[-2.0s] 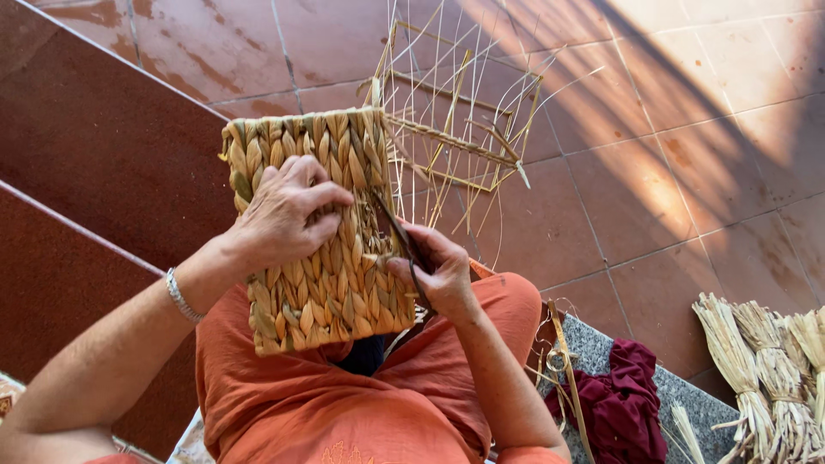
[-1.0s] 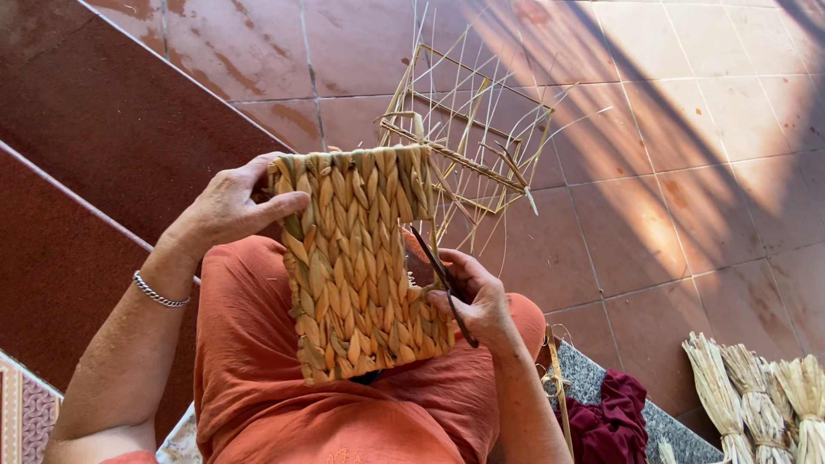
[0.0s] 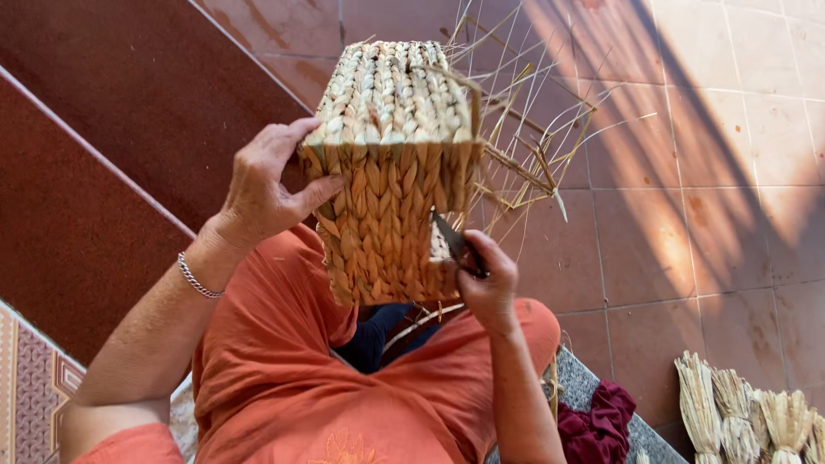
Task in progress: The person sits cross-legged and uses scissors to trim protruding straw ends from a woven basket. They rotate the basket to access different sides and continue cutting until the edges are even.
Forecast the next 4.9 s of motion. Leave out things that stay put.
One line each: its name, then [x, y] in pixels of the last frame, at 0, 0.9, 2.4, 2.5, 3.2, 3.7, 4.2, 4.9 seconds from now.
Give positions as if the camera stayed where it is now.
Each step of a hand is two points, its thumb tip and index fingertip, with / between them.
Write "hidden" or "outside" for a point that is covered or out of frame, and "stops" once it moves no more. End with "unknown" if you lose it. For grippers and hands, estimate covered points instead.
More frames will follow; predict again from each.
woven straw basket: [393, 174] [391, 262] [389, 260] [393, 258] [382, 264] [388, 266] [390, 261] [396, 260]
black metal scissors: [460, 249] [478, 269] [464, 244] [437, 244] [346, 189] [363, 200] [371, 215] [492, 183]
left hand: [342, 178]/[316, 121] [335, 239]/[346, 220] [297, 185]/[299, 180] [294, 185]/[298, 184] [294, 190]/[292, 188] [295, 185]/[292, 187] [262, 181]/[264, 190] [303, 165]/[314, 150]
right hand: [456, 257]/[467, 228] [464, 290]/[490, 252] [440, 258]/[461, 210] [410, 274]/[439, 209] [358, 202]/[320, 163] [379, 194]/[339, 165] [366, 236]/[359, 178] [474, 202]/[477, 173]

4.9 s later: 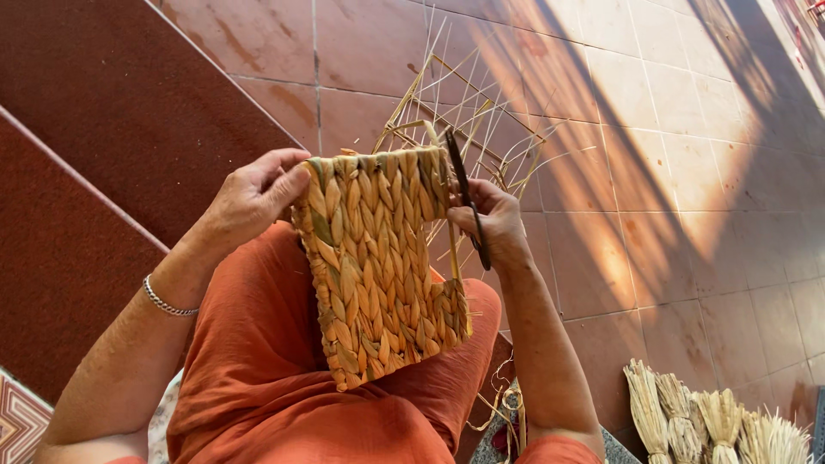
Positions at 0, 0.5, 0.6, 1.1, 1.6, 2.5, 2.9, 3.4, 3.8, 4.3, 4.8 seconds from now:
woven straw basket: [383, 264] [359, 184] [355, 156] [337, 175] [349, 190] [349, 192] [349, 192] [347, 189] [347, 189] [345, 183] [341, 180]
black metal scissors: [467, 196] [451, 151] [456, 184] [424, 283] [410, 318] [382, 320] [384, 319] [381, 315] [423, 303] [447, 297] [421, 269]
left hand: [302, 175]/[308, 163] [294, 161]/[288, 125] [324, 204]/[309, 167] [333, 315]/[339, 291] [359, 270]/[360, 253] [362, 269]/[358, 268] [360, 272]/[356, 271] [353, 255]/[350, 259] [364, 246]/[372, 241] [409, 245]/[395, 231] [395, 223]/[393, 227]
right hand: [452, 212]/[453, 188] [443, 167]/[451, 137] [440, 189]/[452, 163] [407, 279]/[413, 262] [431, 317]/[391, 307] [395, 305]/[360, 319] [396, 301]/[360, 318] [395, 302]/[357, 317] [440, 291]/[401, 299] [468, 294]/[429, 278] [440, 249]/[397, 270]

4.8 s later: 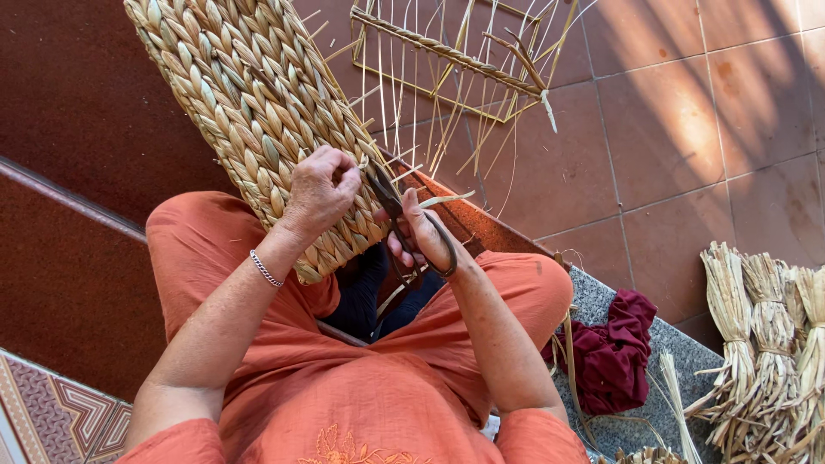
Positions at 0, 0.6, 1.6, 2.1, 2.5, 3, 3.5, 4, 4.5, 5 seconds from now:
black metal scissors: [401, 215] [395, 198] [377, 211] [366, 201] [363, 206] [362, 208] [350, 170] [330, 120] [313, 117] [327, 129]
left hand: [357, 164]/[355, 169] [358, 168]/[356, 171] [312, 151]/[316, 143] [312, 161]/[312, 158] [312, 149]/[306, 150] [201, 144]/[221, 140] [279, 86]/[283, 84] [284, 64]/[278, 66] [285, 61]/[281, 65] [266, 92]/[270, 84]
right hand: [415, 189]/[377, 218] [404, 159]/[371, 204] [358, 233]/[370, 182] [361, 226]/[356, 177] [347, 225]/[358, 179] [349, 232]/[359, 181] [335, 192]/[351, 142] [317, 144]/[320, 87] [288, 132]/[300, 74] [316, 158]/[318, 100]

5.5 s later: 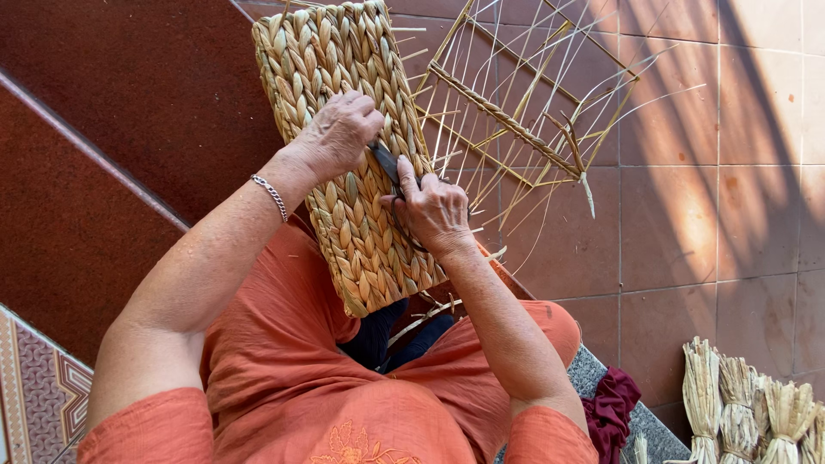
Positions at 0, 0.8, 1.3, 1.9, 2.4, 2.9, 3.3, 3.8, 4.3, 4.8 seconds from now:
black metal scissors: [398, 183] [465, 167] [460, 164] [435, 161] [424, 160] [374, 140] [325, 79] [295, 60] [363, 95] [353, 98]
left hand: [367, 128]/[374, 127] [409, 112]/[413, 120] [423, 120]/[414, 124] [434, 105]/[432, 110] [286, 50]/[280, 49] outside outside outside [315, 37]/[321, 35] [317, 41]/[323, 29]
right hand: [374, 193]/[400, 149] [440, 184]/[471, 146] [435, 183]/[464, 140] [403, 162]/[433, 116] [405, 179]/[432, 134] [355, 161]/[379, 112] [302, 99]/[322, 42] [264, 63]/[288, 7] [339, 112]/[370, 62] [329, 115]/[349, 56]

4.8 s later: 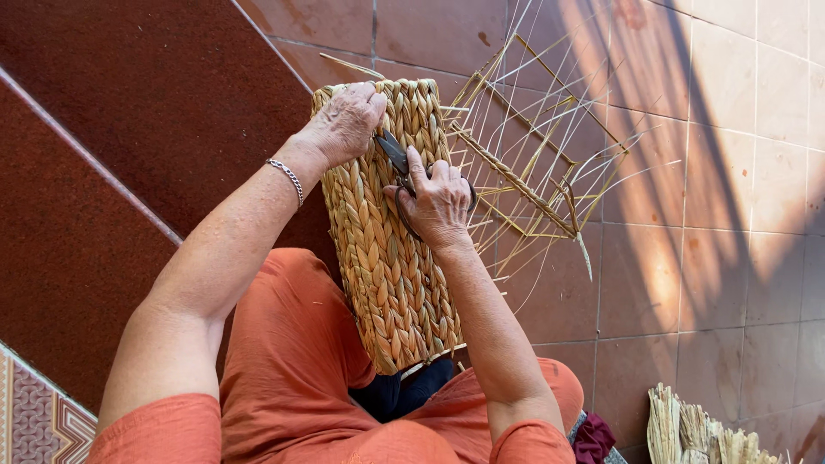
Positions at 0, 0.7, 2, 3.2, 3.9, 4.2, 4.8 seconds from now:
black metal scissors: [407, 173] [427, 182] [444, 143] [545, 336] [489, 239] [477, 227] [471, 233]
left hand: [379, 118]/[387, 108] [356, 79]/[369, 75] [440, 87]/[438, 87] [431, 173]/[423, 173] [442, 181]/[439, 181] [438, 182]/[434, 180] [460, 188]/[452, 181]
right hand: [382, 184]/[409, 136] [400, 192]/[435, 152] [407, 140]/[445, 91] [549, 328]/[541, 298] [457, 251]/[491, 205] [454, 238]/[475, 190] [442, 240]/[471, 190]

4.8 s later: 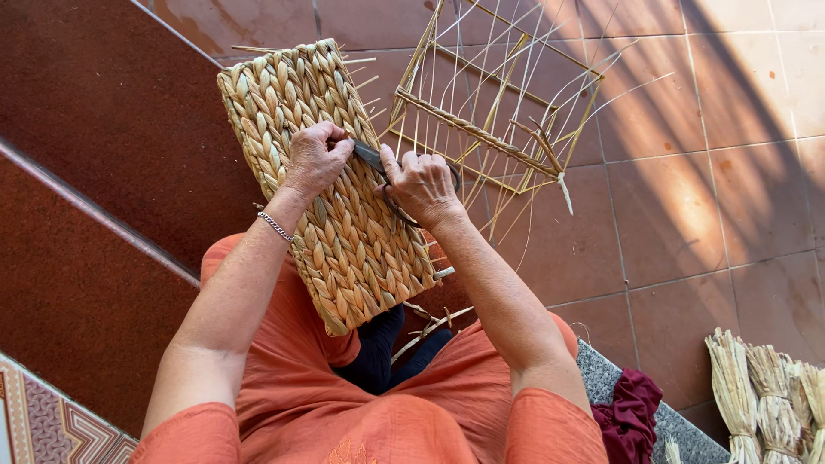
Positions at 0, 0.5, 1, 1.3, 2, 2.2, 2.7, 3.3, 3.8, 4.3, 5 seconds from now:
woven straw basket: [329, 186] [330, 205] [330, 205] [330, 205] [330, 205] [330, 205] [330, 205] [332, 203] [333, 208] [333, 208] [335, 200]
black metal scissors: [387, 173] [432, 232] [439, 323] [452, 356] [468, 359] [460, 355] [485, 345] [453, 340] [451, 347] [463, 319] [457, 304]
small yellow piece with straw scraps: hidden hidden hidden hidden [430, 344] [431, 345] [453, 339] [444, 327] [442, 352] hidden hidden
left hand: [361, 129]/[355, 125] [262, 170]/[272, 161] [400, 321]/[412, 297] [436, 351]/[447, 329] [419, 334]/[434, 307] [418, 335]/[432, 313] [429, 353]/[435, 345] [392, 308]/[413, 281] [435, 355]/[440, 343] [412, 348]/[416, 342] [373, 325]/[376, 319]
right hand: [359, 186]/[374, 129] [409, 224]/[429, 186] [417, 328]/[429, 298] [438, 350]/[450, 329] [444, 359]/[461, 335] [441, 353]/[456, 331] [465, 343]/[484, 330] [448, 337]/[460, 324] [430, 346]/[442, 325] [453, 309]/[450, 302] [443, 291]/[449, 291]

